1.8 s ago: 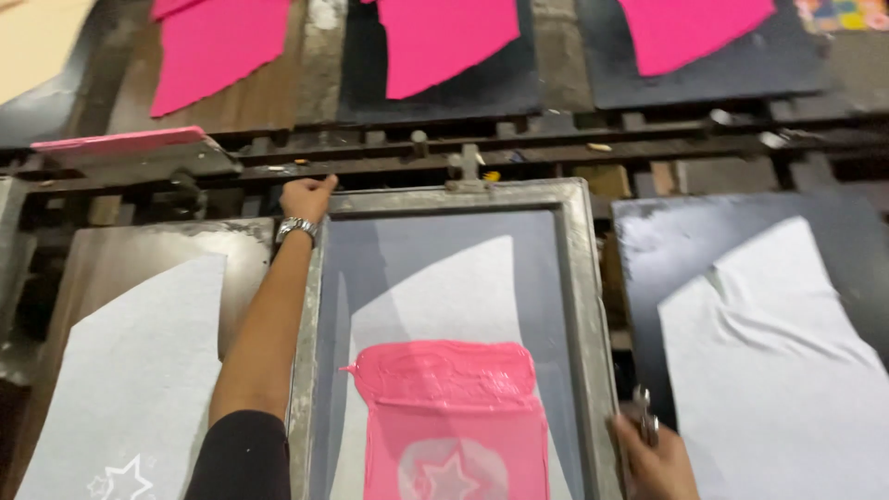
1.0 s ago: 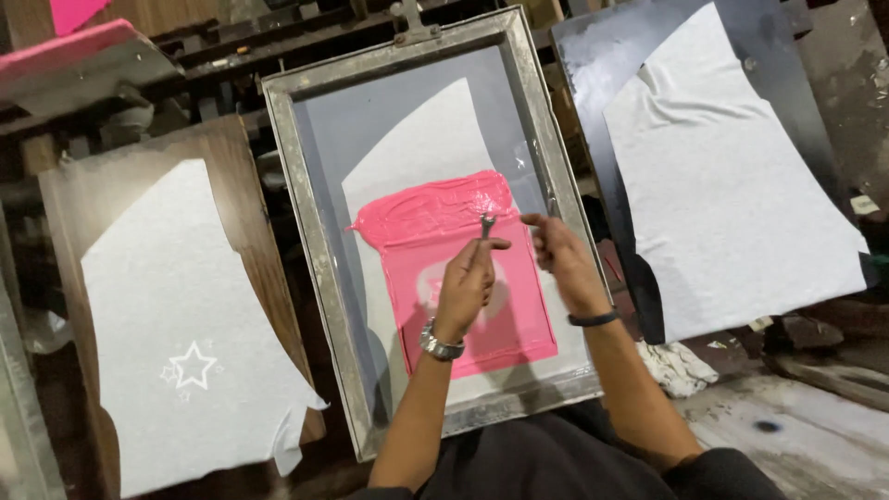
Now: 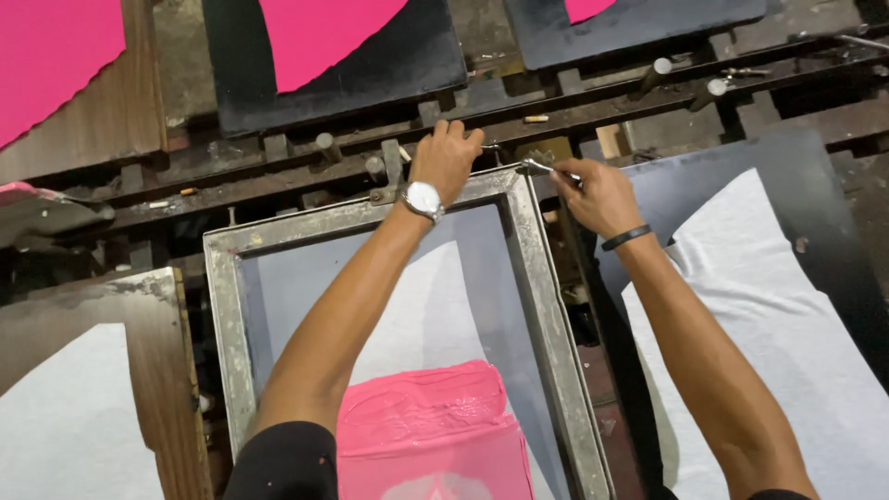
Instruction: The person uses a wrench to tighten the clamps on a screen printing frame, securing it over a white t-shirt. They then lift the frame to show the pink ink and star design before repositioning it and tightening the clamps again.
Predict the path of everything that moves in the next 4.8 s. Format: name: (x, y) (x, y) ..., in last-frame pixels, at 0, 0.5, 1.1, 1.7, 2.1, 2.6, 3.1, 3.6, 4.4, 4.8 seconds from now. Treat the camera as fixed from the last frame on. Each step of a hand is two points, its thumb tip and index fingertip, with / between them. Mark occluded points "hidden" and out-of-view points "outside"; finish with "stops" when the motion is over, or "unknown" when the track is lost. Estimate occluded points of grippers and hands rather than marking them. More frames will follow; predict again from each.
silver wrench: (553, 171) (533, 160) (503, 125) (509, 135) (502, 129) (493, 134) (496, 134) (520, 126) (496, 130) (496, 125)
silver wrench: (485, 147) (482, 149) (487, 148) (487, 148) hidden hidden hidden (489, 149) (470, 148) (461, 147)
left hand: (481, 150)/(467, 145) (482, 154)/(459, 150) (476, 156)/(460, 151) (480, 156)/(460, 150) (482, 155)/(459, 150) (481, 156)/(460, 151) (480, 156)/(460, 150) (479, 156)/(458, 150) (482, 155)/(472, 145) (504, 192)/(498, 164)
right hand: (555, 177)/(556, 169) (533, 160)/(537, 158) (501, 155)/(512, 163) (508, 166)/(523, 167) (497, 163)/(519, 153) (499, 156)/(513, 150) (498, 158)/(515, 152) (502, 156)/(511, 154) (508, 148)/(507, 139) (502, 151)/(508, 144)

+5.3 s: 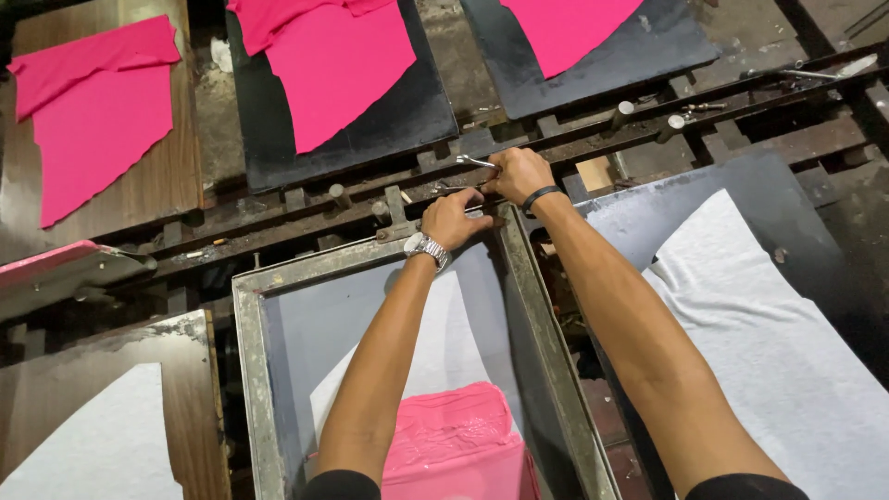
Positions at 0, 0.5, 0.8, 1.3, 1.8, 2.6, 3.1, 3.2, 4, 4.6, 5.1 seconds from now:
left hand: (491, 220)/(481, 202) (492, 219)/(482, 202) (494, 223)/(482, 200) (496, 221)/(481, 201) (496, 222)/(482, 202) (499, 221)/(485, 203) (504, 222)/(488, 198) (504, 221)/(487, 197) (504, 224)/(490, 200) (504, 224)/(488, 200) (503, 221)/(483, 180)

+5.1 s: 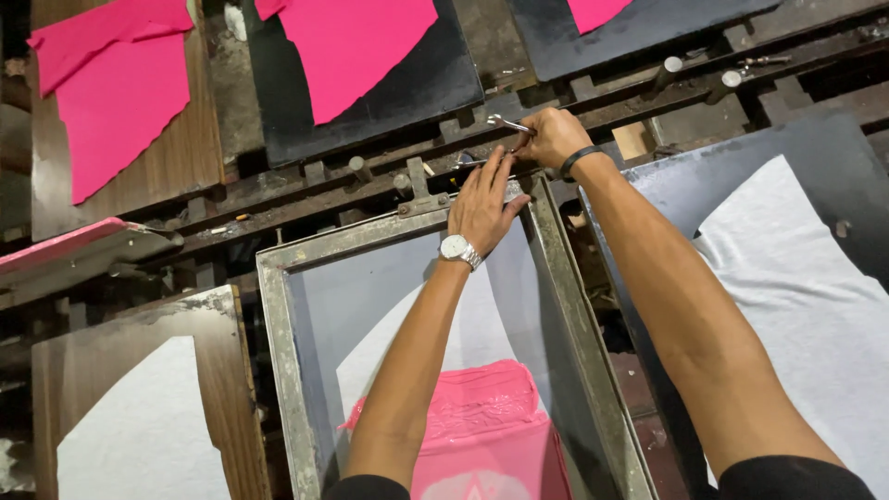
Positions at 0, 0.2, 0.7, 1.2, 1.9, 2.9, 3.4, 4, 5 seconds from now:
silver wrench: (514, 126) (513, 126) (509, 128) (511, 125) (511, 123) (521, 124) (525, 135) (527, 140) (509, 150)
silver wrench: (476, 162) (476, 162) (478, 163) (482, 156) (477, 160) (492, 153) (490, 156) (487, 158) (483, 159)
left hand: (530, 195)/(509, 150) (530, 194)/(510, 148) (528, 195)/(501, 166) (542, 210)/(512, 162) (532, 200)/(510, 167) (534, 204)/(510, 176) (530, 205)/(512, 175) stops

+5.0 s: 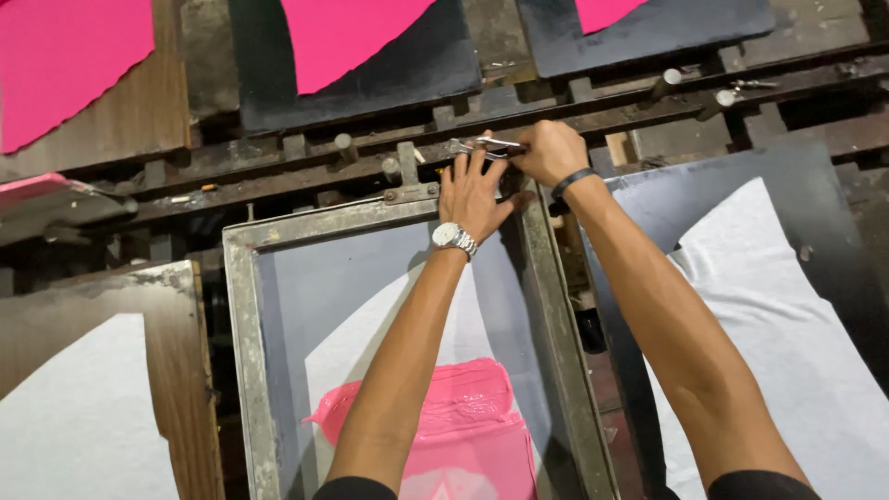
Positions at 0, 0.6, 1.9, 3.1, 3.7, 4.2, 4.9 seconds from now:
silver wrench: (504, 144) (513, 144) (533, 132) (515, 137) (540, 134) (546, 163) (533, 164)
left hand: (518, 202)/(505, 172) (518, 200)/(497, 166) (519, 188)/(508, 158) stops
right hand: (514, 159)/(519, 154) (516, 155)/(521, 154) (523, 144)/(529, 147) (516, 169)/(527, 163) (524, 152)/(537, 158) (548, 160)/(545, 159) (536, 163)/(539, 161)

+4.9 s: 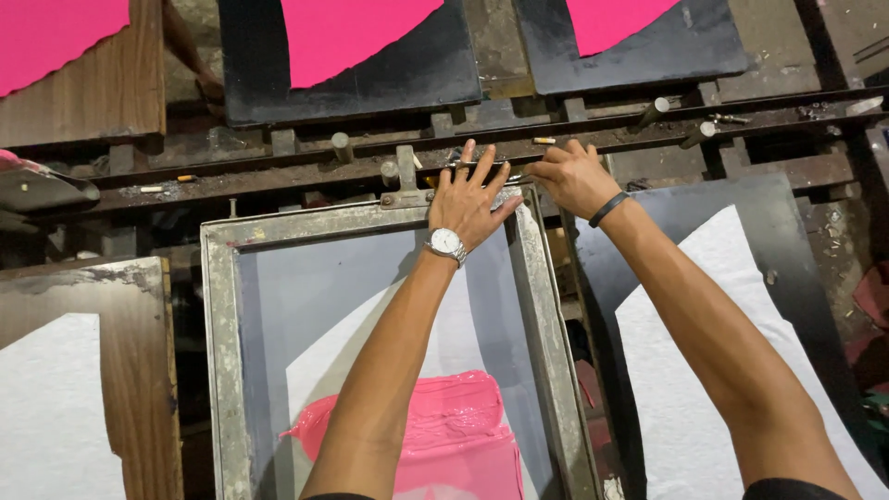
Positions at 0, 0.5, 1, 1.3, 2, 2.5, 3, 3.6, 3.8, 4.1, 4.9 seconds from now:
left hand: (522, 199)/(507, 167) (517, 202)/(505, 167) (499, 201)/(510, 165) (499, 204)/(505, 167) (514, 206)/(508, 166) (523, 201)/(507, 168) (520, 201)/(508, 168) (516, 204)/(508, 167) (522, 203)/(508, 167) (516, 204)/(508, 168) (524, 201)/(509, 168)
right hand: (533, 176)/(534, 174) (533, 171)/(530, 173) (506, 189)/(517, 180) (512, 186)/(515, 189) (526, 173)/(537, 174) (543, 177)/(542, 169) (530, 177)/(534, 174) (532, 174)/(536, 177) (532, 174)/(536, 177) (532, 174)/(542, 177) (539, 176)/(541, 172)

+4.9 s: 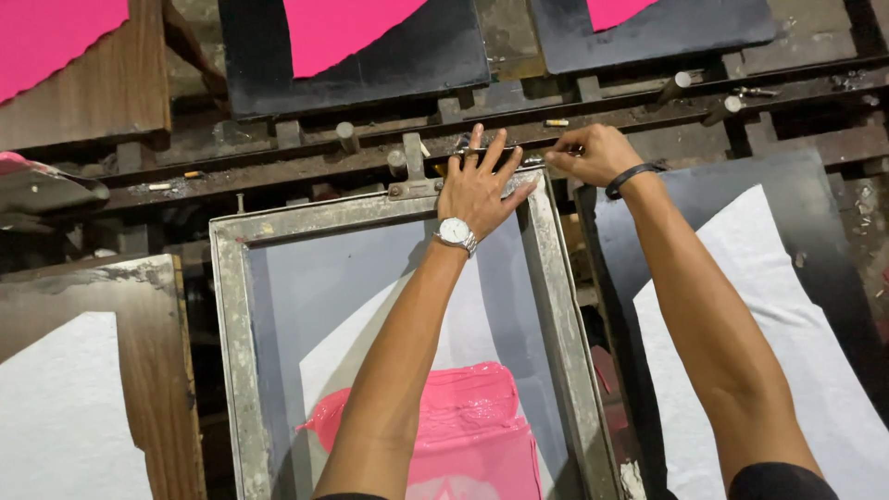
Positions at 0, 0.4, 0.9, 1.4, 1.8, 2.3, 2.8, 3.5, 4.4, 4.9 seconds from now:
silver wrench: (553, 157) (546, 160) (545, 164) (548, 162) (531, 164) (528, 167) hidden hidden hidden (584, 122)
left hand: (535, 188)/(518, 154) (536, 188)/(518, 153) (532, 188)/(518, 153) (534, 188)/(519, 153) (529, 190)/(519, 153) (528, 194)/(519, 155) (508, 194)/(518, 152) (522, 201)/(518, 158) (504, 189)/(513, 158) (533, 192)/(516, 156)
right hand: (550, 162)/(552, 157) (543, 160)/(549, 157) (544, 161)/(553, 160) (542, 162)/(551, 163) (537, 155)/(544, 157) (539, 163)/(544, 164) (511, 157)/(506, 137) (525, 183)/(530, 154) (502, 161)/(504, 145) (573, 139)/(578, 131)

